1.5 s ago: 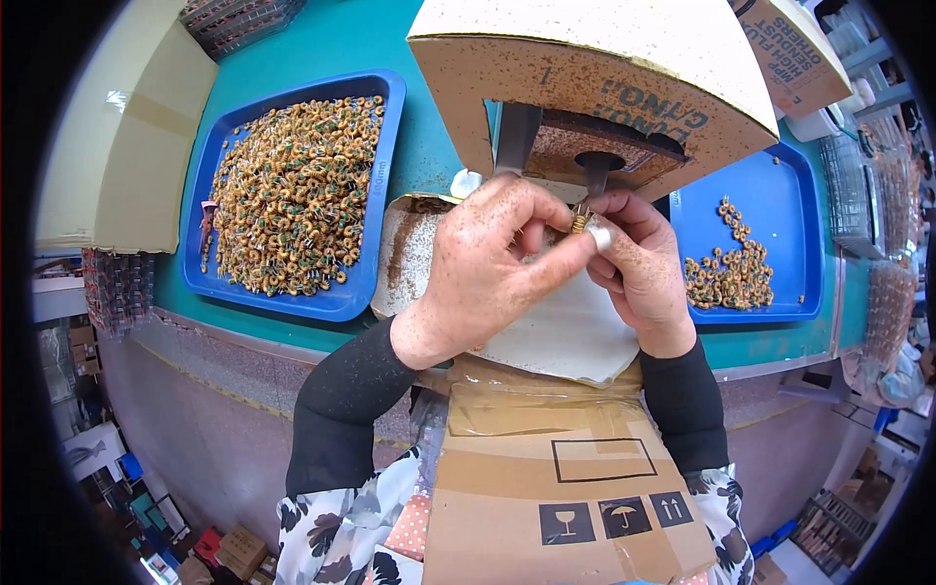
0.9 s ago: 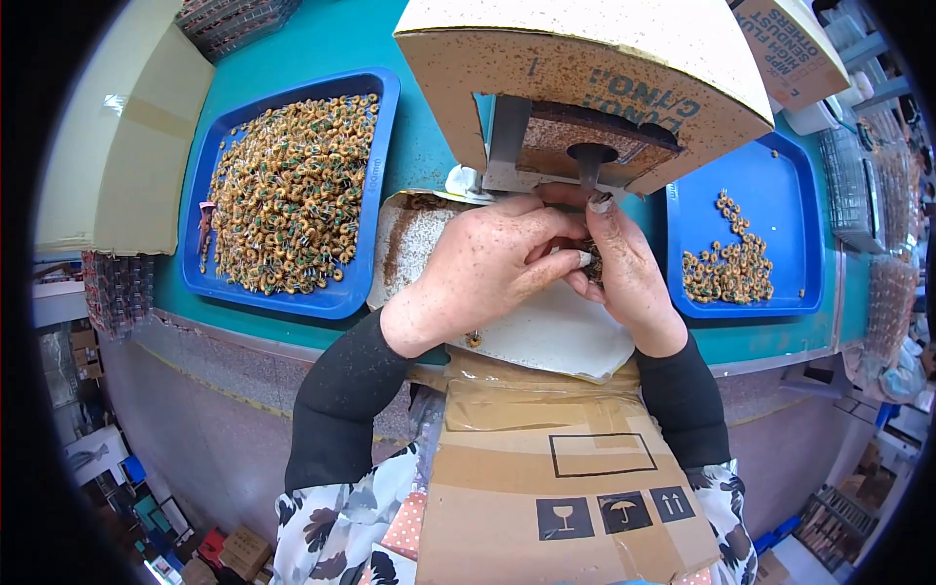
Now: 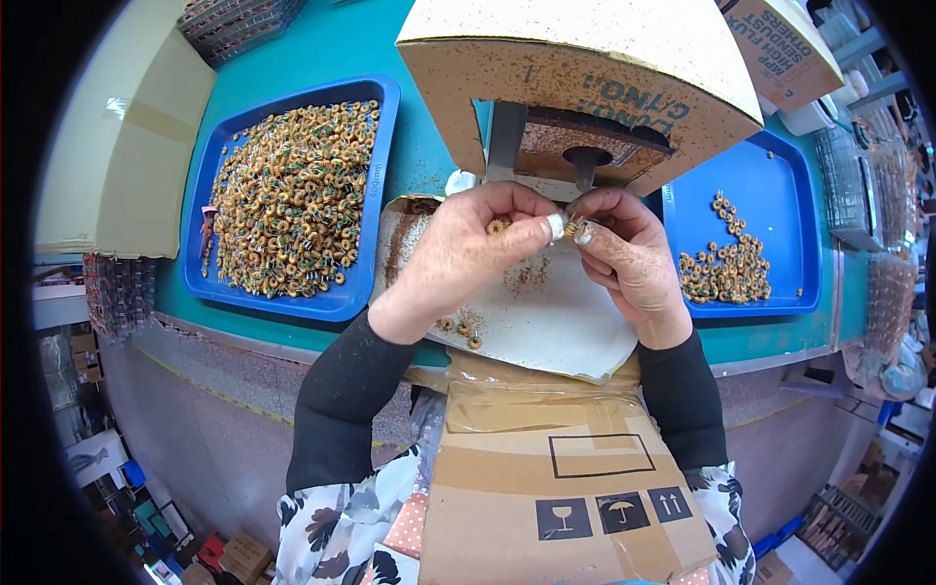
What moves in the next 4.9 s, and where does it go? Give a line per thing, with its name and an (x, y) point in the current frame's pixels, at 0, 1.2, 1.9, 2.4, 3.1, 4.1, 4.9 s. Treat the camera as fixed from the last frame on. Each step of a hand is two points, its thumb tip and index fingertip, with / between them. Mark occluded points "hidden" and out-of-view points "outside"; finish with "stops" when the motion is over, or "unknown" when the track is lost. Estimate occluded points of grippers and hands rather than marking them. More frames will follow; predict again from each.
small copper-wound ring coil: (572, 228) (584, 206) (577, 211) (579, 201) (571, 212) hidden hidden
small copper-wound ring coil: hidden hidden hidden hidden hidden (556, 241) (570, 215)
handful of ring coils: (499, 227) hidden (507, 246) (512, 231) (507, 231) hidden hidden
left hand: (549, 228)/(549, 225) (571, 229)/(571, 214) (565, 234)/(558, 223) (565, 224)/(558, 211) (567, 230)/(550, 223) (540, 252)/(537, 228) (551, 240)/(551, 219)
right hand: (581, 230)/(572, 208) (596, 208)/(587, 193) (590, 213)/(583, 202) (593, 206)/(585, 192) (587, 216)/(575, 204) (567, 222)/(545, 221) (584, 216)/(577, 200)

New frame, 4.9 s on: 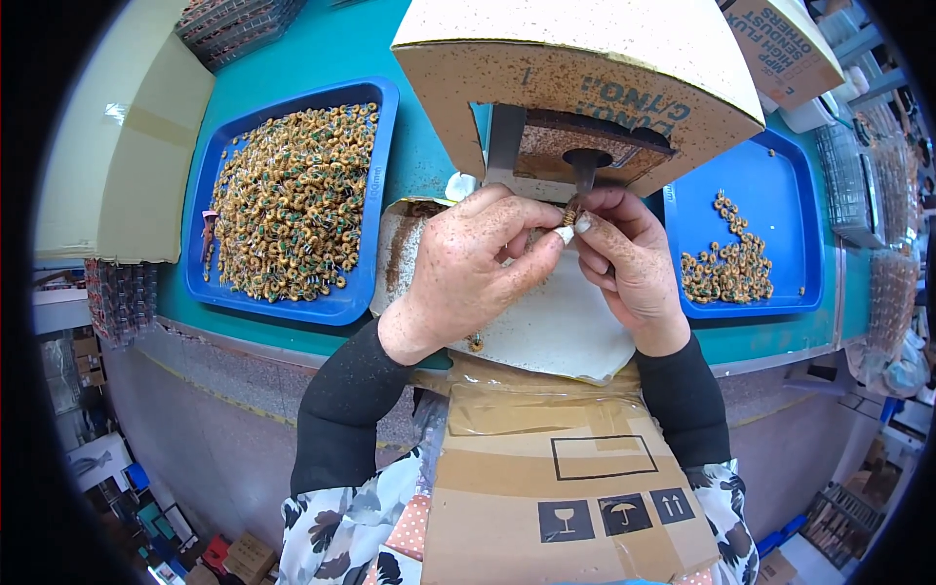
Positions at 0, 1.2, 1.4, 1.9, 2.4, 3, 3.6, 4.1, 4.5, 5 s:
left hand: (551, 242)/(552, 221) (567, 237)/(563, 224) (563, 236)/(559, 223) (565, 227)/(561, 214) (567, 233)/(564, 221) (547, 225)/(558, 223) (553, 288)/(554, 273) (513, 223)/(510, 212) (524, 229)/(523, 213) (557, 240)/(555, 222)
right hand: (585, 218)/(577, 201) (594, 213)/(585, 203) (592, 210)/(584, 201) (592, 207)/(583, 193) (593, 211)/(584, 199) (588, 193)/(560, 189) (558, 198)/(525, 199) (539, 209)/(521, 204) (549, 212)/(533, 188) (581, 217)/(575, 201)

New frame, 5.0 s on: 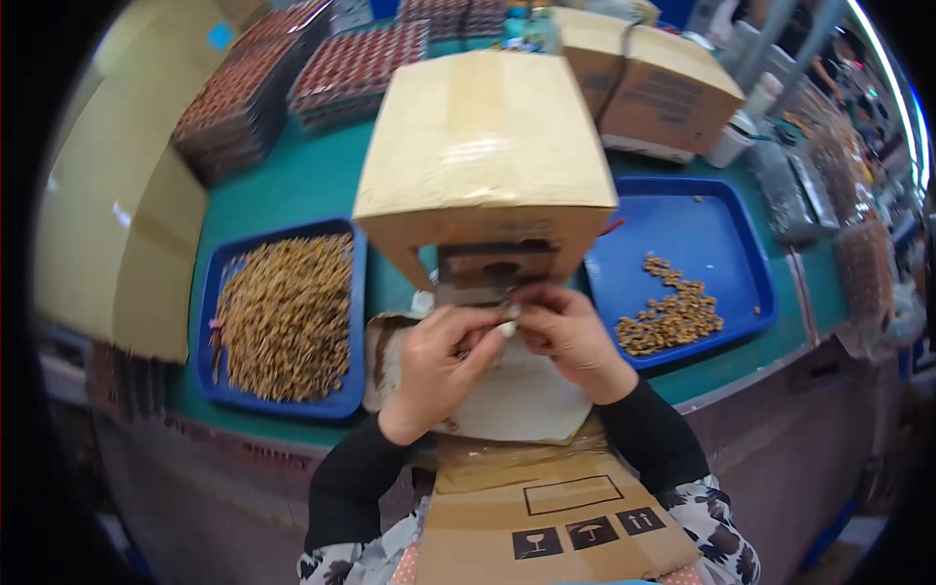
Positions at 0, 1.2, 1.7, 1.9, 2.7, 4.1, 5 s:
handful of ring coils: hidden (464, 343) (462, 346) (461, 343) (459, 342) (445, 322) (465, 346)
left hand: (496, 332)/(492, 319) (498, 324)/(495, 315) (495, 327)/(492, 318) (495, 324)/(490, 317) (503, 328)/(489, 323) (480, 317)/(480, 314) (500, 331)/(496, 317)

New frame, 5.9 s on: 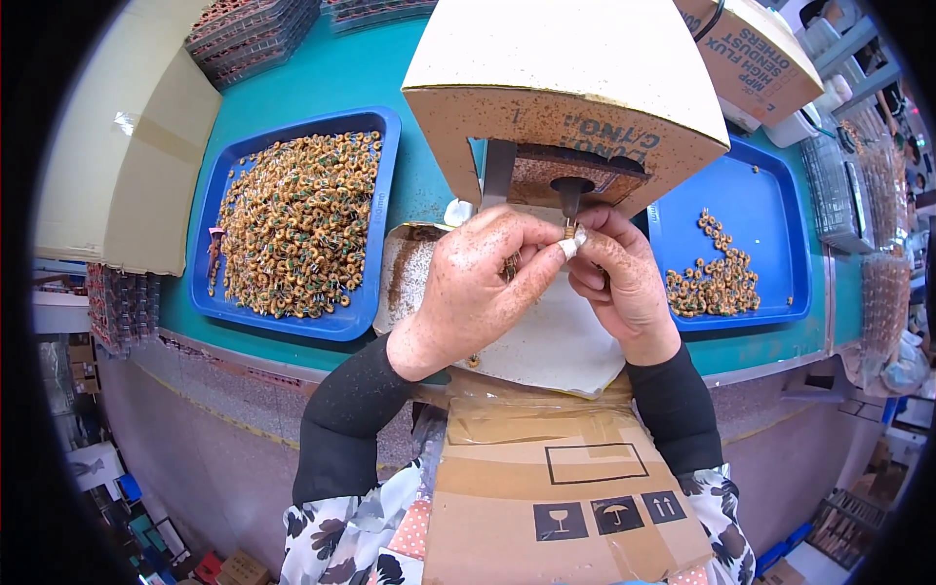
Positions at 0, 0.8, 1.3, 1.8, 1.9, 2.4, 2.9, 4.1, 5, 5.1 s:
small copper-wound ring coil: hidden hidden hidden hidden hidden hidden (535, 241) (568, 227) stops
handful of ring coils: (510, 266) (509, 259) (503, 267) (506, 255) (530, 282) hidden hidden (514, 258) stops
handful of ring coils: hidden hidden hidden (577, 264) (579, 265) (548, 278) hidden hidden hidden hidden
left hand: (556, 255)/(551, 244) (554, 247)/(545, 237) (556, 258)/(541, 248) (543, 258)/(556, 255) (571, 293)/(572, 268) (531, 258)/(532, 245) (525, 260)/(523, 247) (554, 246)/(552, 236) (551, 252)/(546, 244) (552, 248)/(546, 241)
right hand: (582, 234)/(575, 224) (579, 231)/(572, 218) (575, 239)/(568, 230) (586, 213)/(550, 211) (588, 213)/(548, 215) (559, 234)/(531, 227) (551, 238)/(538, 222) (582, 229)/(574, 217) (573, 235)/(569, 222) (575, 233)/(571, 221)

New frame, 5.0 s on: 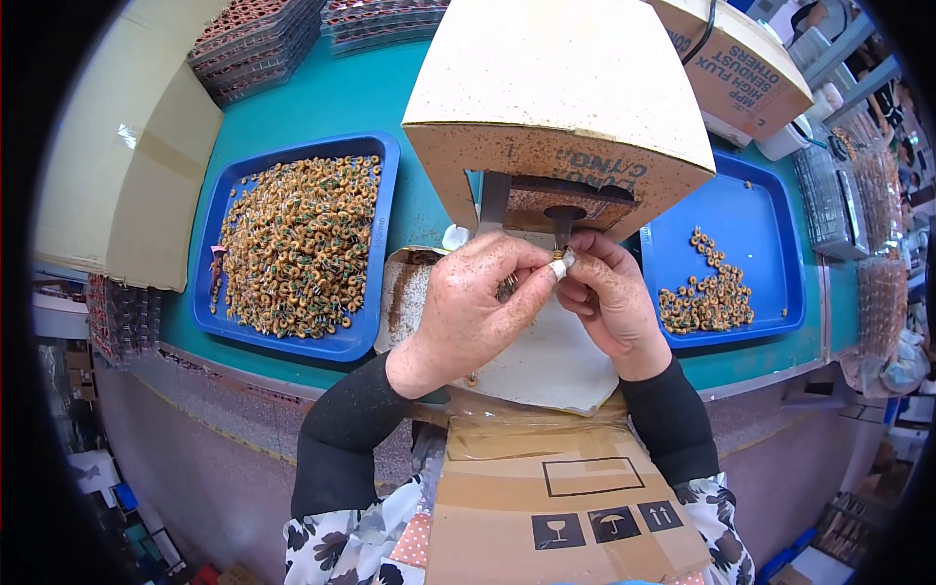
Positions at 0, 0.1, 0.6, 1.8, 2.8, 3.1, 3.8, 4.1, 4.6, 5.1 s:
left hand: (547, 276)/(541, 268) (548, 271)/(541, 265) (552, 273)/(540, 266) (498, 316)/(500, 290) (487, 305)/(481, 290) (507, 295)/(500, 286) (521, 291)/(515, 282) stops
right hand: (568, 258)/(564, 246) (570, 257)/(566, 244) (572, 254)/(566, 244) (563, 248)/(517, 246) (515, 285)/(498, 279) (529, 275)/(511, 258) (541, 272)/(525, 256) stops

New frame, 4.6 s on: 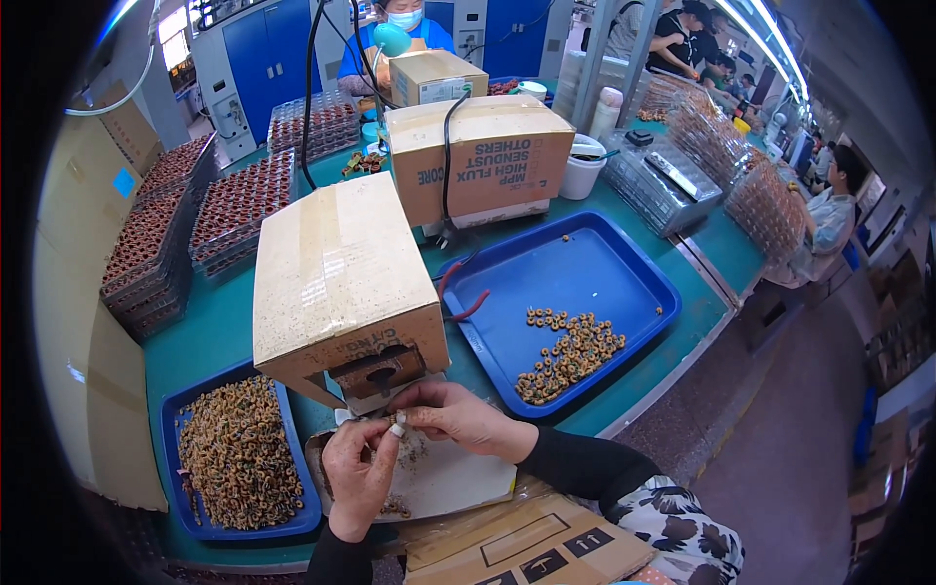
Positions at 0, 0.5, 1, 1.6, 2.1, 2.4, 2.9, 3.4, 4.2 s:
small copper-wound ring coil: (393, 418) (396, 419) (396, 417) (408, 406) (405, 402) (406, 397) (403, 405) (401, 398) hidden
left hand: (394, 436)/(385, 430) (396, 434)/(387, 428) (395, 434)/(388, 429) (405, 424)/(397, 415) (403, 419)/(395, 412) (401, 415)/(394, 411) (401, 424)/(393, 417) (398, 415)/(391, 413) (381, 426)/(377, 415)
right hand: (404, 412)/(391, 405) (405, 414)/(394, 407) (406, 411)/(395, 406) (417, 400)/(410, 397) (417, 398)/(412, 389) (418, 397)/(411, 384) (415, 403)/(410, 393) (414, 395)/(409, 387) (412, 393)/(395, 397)

